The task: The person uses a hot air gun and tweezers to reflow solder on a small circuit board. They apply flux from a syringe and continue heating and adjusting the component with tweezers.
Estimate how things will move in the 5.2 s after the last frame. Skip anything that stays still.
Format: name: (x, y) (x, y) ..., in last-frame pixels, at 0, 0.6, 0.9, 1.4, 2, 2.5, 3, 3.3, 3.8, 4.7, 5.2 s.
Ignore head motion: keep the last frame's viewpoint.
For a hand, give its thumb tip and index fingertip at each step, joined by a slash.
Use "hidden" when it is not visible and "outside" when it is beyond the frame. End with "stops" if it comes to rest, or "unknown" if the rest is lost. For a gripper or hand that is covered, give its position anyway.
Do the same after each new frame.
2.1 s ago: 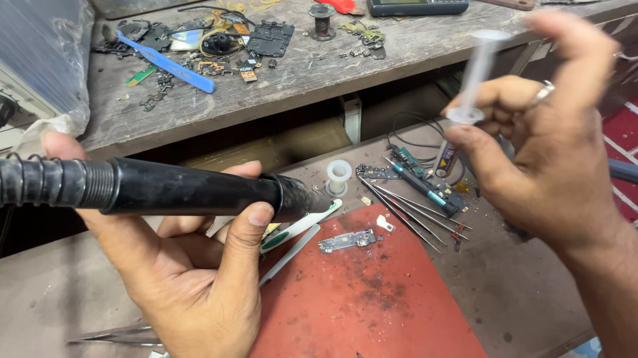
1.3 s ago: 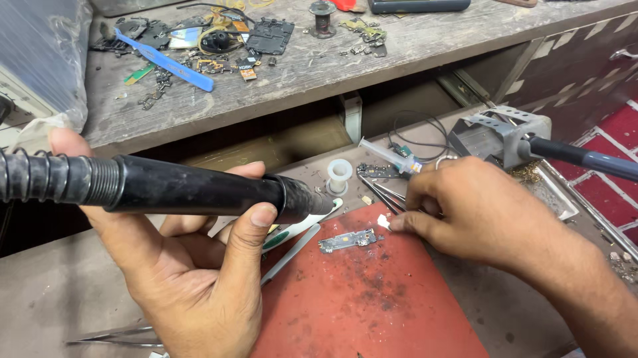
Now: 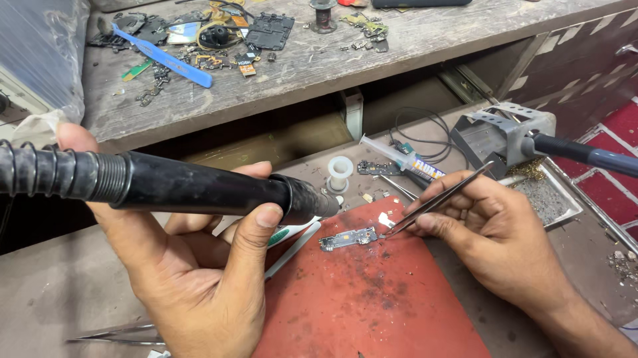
dark metal tweezers: (441, 198) (441, 204) (452, 242) (468, 264) (449, 207) (452, 212) (453, 212) (449, 218) (450, 221) (466, 209) (459, 224)
left hand: (270, 198)/(69, 157) (273, 198)/(73, 154) (275, 198)/(70, 150) (276, 200)/(80, 153) (278, 202)/(89, 148) (282, 201)/(89, 143) (282, 203)/(92, 143) (282, 201)/(90, 140) (279, 206)/(95, 146) (283, 200)/(94, 139) (284, 200)/(97, 135)
right hand: (428, 220)/(423, 198) (428, 226)/(424, 207) (451, 249)/(430, 227) (461, 267)/(446, 249) (440, 225)/(438, 204) (438, 229)/(436, 209) (439, 231)/(436, 210) (435, 234)/(432, 215) (435, 235)/(435, 218) (444, 234)/(443, 206) (435, 243)/(435, 222)

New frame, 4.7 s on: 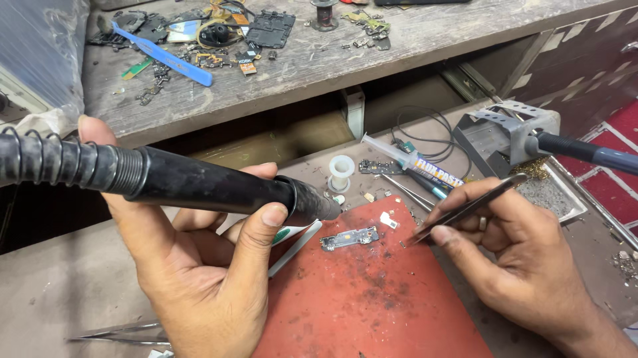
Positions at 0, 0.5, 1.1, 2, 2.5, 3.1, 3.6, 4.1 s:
dark metal tweezers: (466, 209) (460, 224) (457, 222) (458, 210) (504, 199) (475, 199) (471, 198) (467, 205)
left hand: (281, 201)/(91, 140) (282, 201)/(93, 135) (281, 205)/(98, 139) (281, 210)/(102, 145) (280, 208)/(98, 139) (283, 210)/(110, 138) (282, 209)/(105, 141) (282, 207)/(104, 136)
right hand: (444, 235)/(443, 206) (436, 243)/(435, 222) (435, 241)/(434, 222) (434, 229)/(436, 207) (459, 207)/(472, 183) (447, 209)/(457, 189) (447, 212)/(456, 190) (447, 229)/(452, 199)

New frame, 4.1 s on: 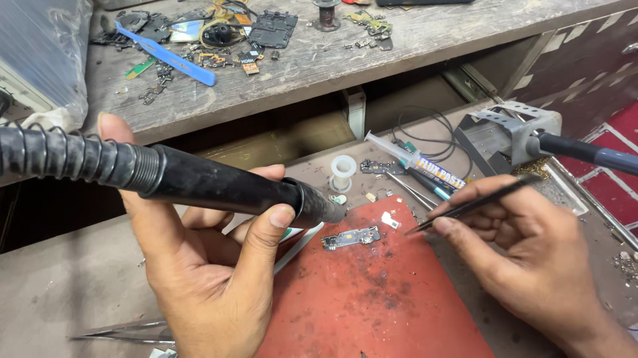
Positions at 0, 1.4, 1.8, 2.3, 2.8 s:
dark metal tweezers: (471, 205) (463, 205) (463, 207) (462, 209) (469, 223)
left hand: (287, 205)/(111, 134) (293, 203)/(115, 128) (292, 209)/(121, 137) stops
right hand: (451, 229)/(455, 199) (447, 224)/(444, 199) (447, 229)/(443, 203) (446, 232)/(444, 205) (450, 243)/(445, 219)

